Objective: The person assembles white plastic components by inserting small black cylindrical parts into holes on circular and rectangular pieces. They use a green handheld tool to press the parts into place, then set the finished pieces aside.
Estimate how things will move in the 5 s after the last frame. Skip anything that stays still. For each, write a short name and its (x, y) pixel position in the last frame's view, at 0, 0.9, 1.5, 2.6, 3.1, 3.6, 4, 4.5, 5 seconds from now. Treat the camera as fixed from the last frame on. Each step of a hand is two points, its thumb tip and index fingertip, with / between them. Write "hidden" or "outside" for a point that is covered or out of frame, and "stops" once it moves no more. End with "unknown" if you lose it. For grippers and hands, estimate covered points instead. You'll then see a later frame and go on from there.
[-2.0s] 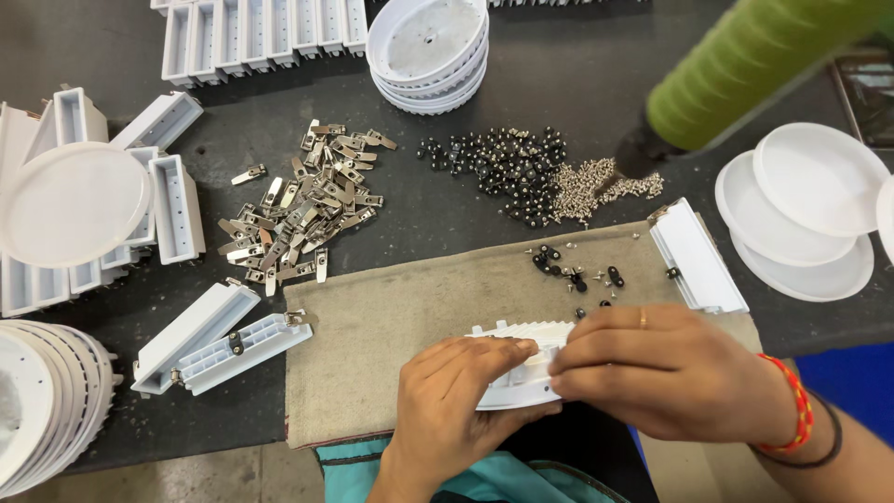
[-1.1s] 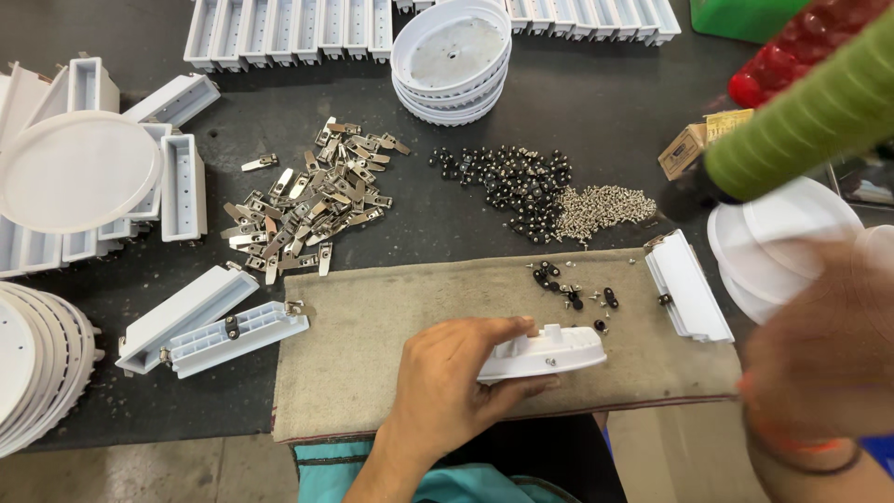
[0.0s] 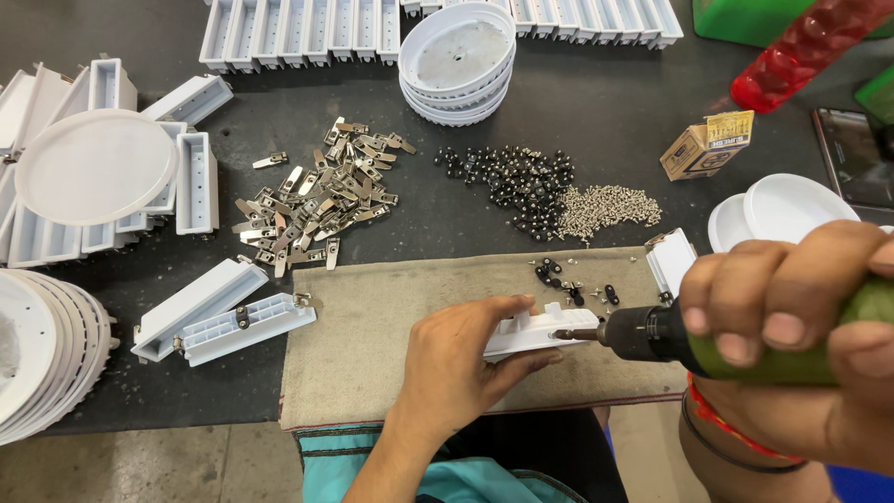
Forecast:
green electric screwdriver: (796, 335) (867, 187) outside (871, 294) (857, 260) (866, 153) outside stops
round white housing with cover: (538, 333) (537, 342) (518, 348) (536, 340) (539, 335) (529, 344) (487, 342) (507, 354) (515, 392)
left hand: (545, 359)/(525, 303) (549, 367)/(518, 314) (530, 367)/(499, 318) (556, 365)/(520, 313) (563, 361)/(527, 310) (546, 370)/(505, 321) (388, 353)/(420, 303) (505, 395)/(491, 320) (537, 434)/(518, 374)
right hand: (867, 351)/(862, 282) outside/(768, 159) outside (886, 314)/outside (772, 283)/(828, 226) (823, 258)/(818, 134) (520, 375)/(526, 325) (523, 392)/(530, 329) (534, 419)/(539, 371)

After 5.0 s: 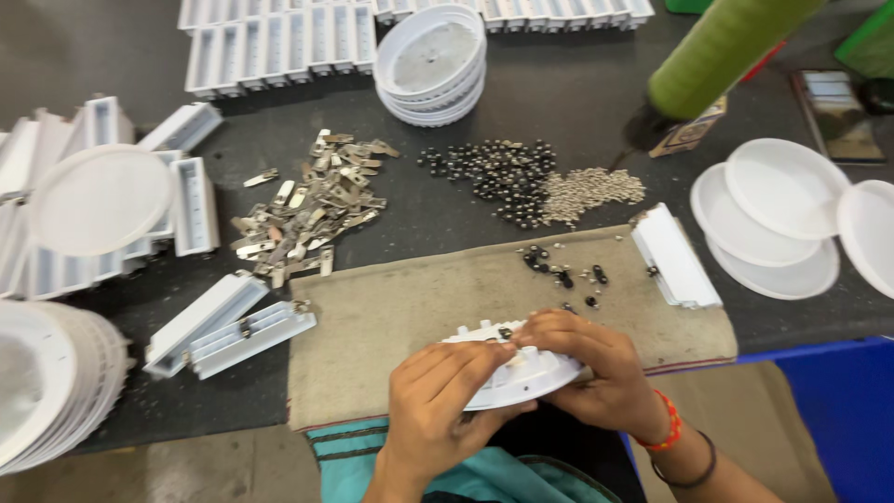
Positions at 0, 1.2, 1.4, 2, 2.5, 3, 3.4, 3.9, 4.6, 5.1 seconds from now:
green electric screwdriver: (719, 49) (719, 49) (719, 49) (719, 49) (777, 97) (793, 184) (781, 191) (783, 207) (788, 73) (783, 32)
round white housing with cover: (508, 367) (519, 330) (509, 328) (501, 339) (511, 335) (511, 333) (507, 330) (503, 326) (488, 322) outside
left hand: (531, 404)/(505, 348) (523, 373)/(511, 319) (523, 369)/(518, 312) (534, 358)/(522, 299) (528, 353)/(518, 293) (534, 349)/(520, 291) (535, 348)/(521, 290) (532, 345)/(518, 287) (498, 354)/(470, 302) (529, 398)/(542, 366)
right hand: (532, 393)/(530, 346) (566, 366)/(552, 348) (559, 362)/(538, 342) (575, 348)/(548, 334) (671, 190)/(699, 152) (671, 251)/(678, 204) (651, 261)/(662, 209) (628, 271)/(656, 214) (599, 304)/(613, 176) outside

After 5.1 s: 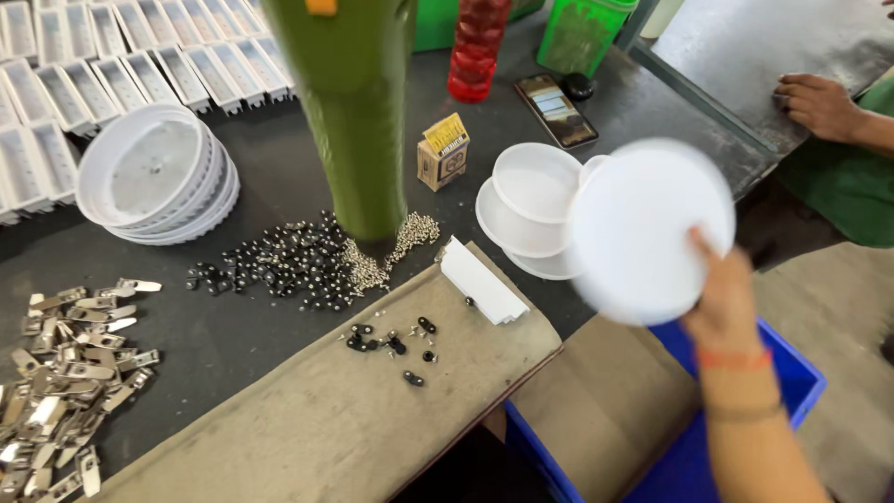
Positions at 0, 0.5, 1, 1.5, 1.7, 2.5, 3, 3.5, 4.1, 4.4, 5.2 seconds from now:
round white housing with cover: (651, 232) (656, 89) (656, 89) (656, 89) (656, 89) hidden hidden hidden hidden hidden hidden
round white ribbed base: (145, 166) (145, 166) (145, 166) (171, 148) (42, 170) (327, 465) (351, 440) (353, 429) (332, 424) (333, 428) (327, 437)
left hand: (423, 472)/(426, 425) (459, 432)/(465, 402) (182, 232)/(198, 218) (169, 148)/(159, 136) outside (290, 457)/(273, 431) (317, 467)/(287, 438) (298, 452)/(293, 422) (274, 451)/(275, 415) (274, 458)/(274, 423) (270, 461)/(265, 432)
right hand: (693, 234)/(679, 219) (664, 92)/(642, 100) (466, 312)/(459, 304) (461, 313)/(459, 305) (464, 307)/(458, 297) (428, 381)/(427, 367) (462, 351)/(457, 334) (386, 397)/(382, 380) (436, 334)/(435, 318) (428, 332)/(429, 320) (505, 271)/(499, 261)

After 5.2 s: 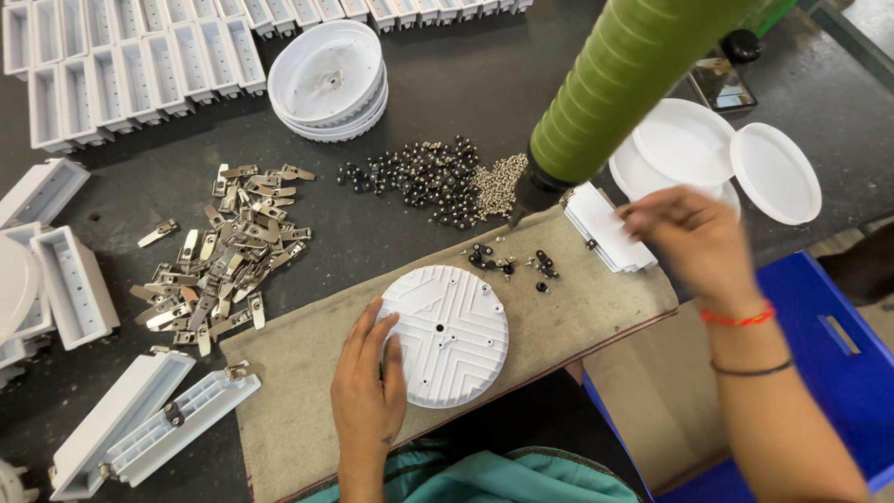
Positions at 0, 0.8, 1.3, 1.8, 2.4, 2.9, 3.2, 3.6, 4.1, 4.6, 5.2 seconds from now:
green electric screwdriver: (629, 70) (629, 70) (629, 70) (629, 70) (629, 70) (629, 70) (629, 70) (626, 37) (648, 144) (643, 183) (633, 179)
round white ribbed base: (440, 335) (446, 335) (420, 349) (417, 358) (451, 340) (457, 336) stops
small black plastic clamp: hidden hidden hidden hidden hidden (512, 254) (467, 313) (462, 327) (468, 336) stops
left hand: (393, 341)/(392, 317) (399, 337)/(399, 312) (370, 353)/(380, 326) (362, 357)/(375, 330) (400, 347)/(399, 321) (411, 337)/(407, 315) (468, 336)/(463, 317) (470, 339)/(463, 331) (463, 353)/(466, 342) stops
right hand: (638, 220)/(634, 209) (446, 314)/(447, 316) (433, 339)/(435, 328) (427, 346)/(431, 330) (554, 258)/(545, 247) (520, 255)/(516, 249) (482, 319)/(476, 308) (651, 102)/(664, 75) (512, 243)/(529, 216) (506, 274)/(522, 247) (489, 298)/(504, 262)

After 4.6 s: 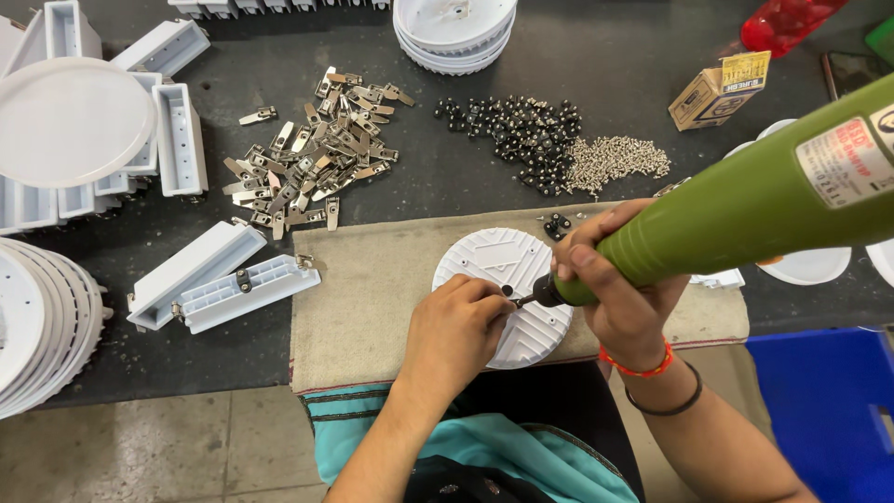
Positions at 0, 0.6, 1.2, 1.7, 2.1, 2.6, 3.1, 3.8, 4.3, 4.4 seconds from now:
green electric screwdriver: (747, 203) (734, 200) (733, 214) (704, 209) (680, 172) (730, 192) (761, 153) outside (764, 198) (753, 198)
left hand: (502, 317)/(509, 309) (498, 316)/(505, 308) (533, 358)/(480, 266) (537, 359)/(478, 264) (538, 361)/(474, 263) (536, 356)/(492, 282) (535, 351)/(492, 279) (499, 306)/(495, 291) (508, 301)/(503, 287) (507, 301)/(504, 289)
right hand: (580, 249)/(608, 226) (555, 268)/(584, 235) (579, 249)/(610, 228) (571, 241)/(603, 222) (532, 246)/(565, 218) (571, 242)/(600, 217) (660, 237)/(627, 176) outside/(731, 170) (796, 265)/(644, 208) (791, 262)/(644, 210)

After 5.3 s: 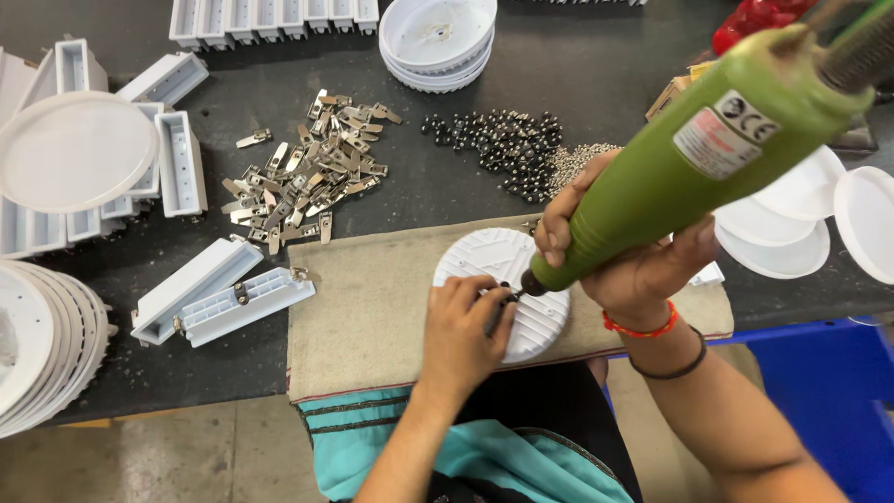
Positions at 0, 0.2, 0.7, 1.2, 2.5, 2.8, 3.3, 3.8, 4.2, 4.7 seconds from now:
green electric screwdriver: (684, 168) (748, 155) (776, 194) (710, 192) (719, 197) (714, 179) (816, 153) (790, 161) (790, 169) (748, 196)
round white ribbed base: (501, 295) (520, 290) stops
small black plastic clamp: (508, 296) (529, 292) (456, 271) (468, 267) (461, 275) (451, 276) (450, 276) (483, 278) (532, 291) (534, 294)
left hand: (512, 306)/(508, 291) (530, 302)/(526, 287) (462, 280)/(453, 270) (466, 281)/(463, 268) (459, 283)/(457, 268) (457, 283)/(451, 272) (454, 285)/(449, 275) (486, 288)/(482, 272) (529, 301)/(529, 289) (526, 311)/(535, 295)
right hand: (726, 226)/(590, 194) (811, 217)/(648, 185) (700, 241)/(677, 188) (581, 247)/(604, 206) (753, 268)/(609, 208) (790, 249)/(606, 217) outside/(673, 226) (878, 243)/(686, 214) (844, 242)/(668, 207) (800, 265)/(631, 230)

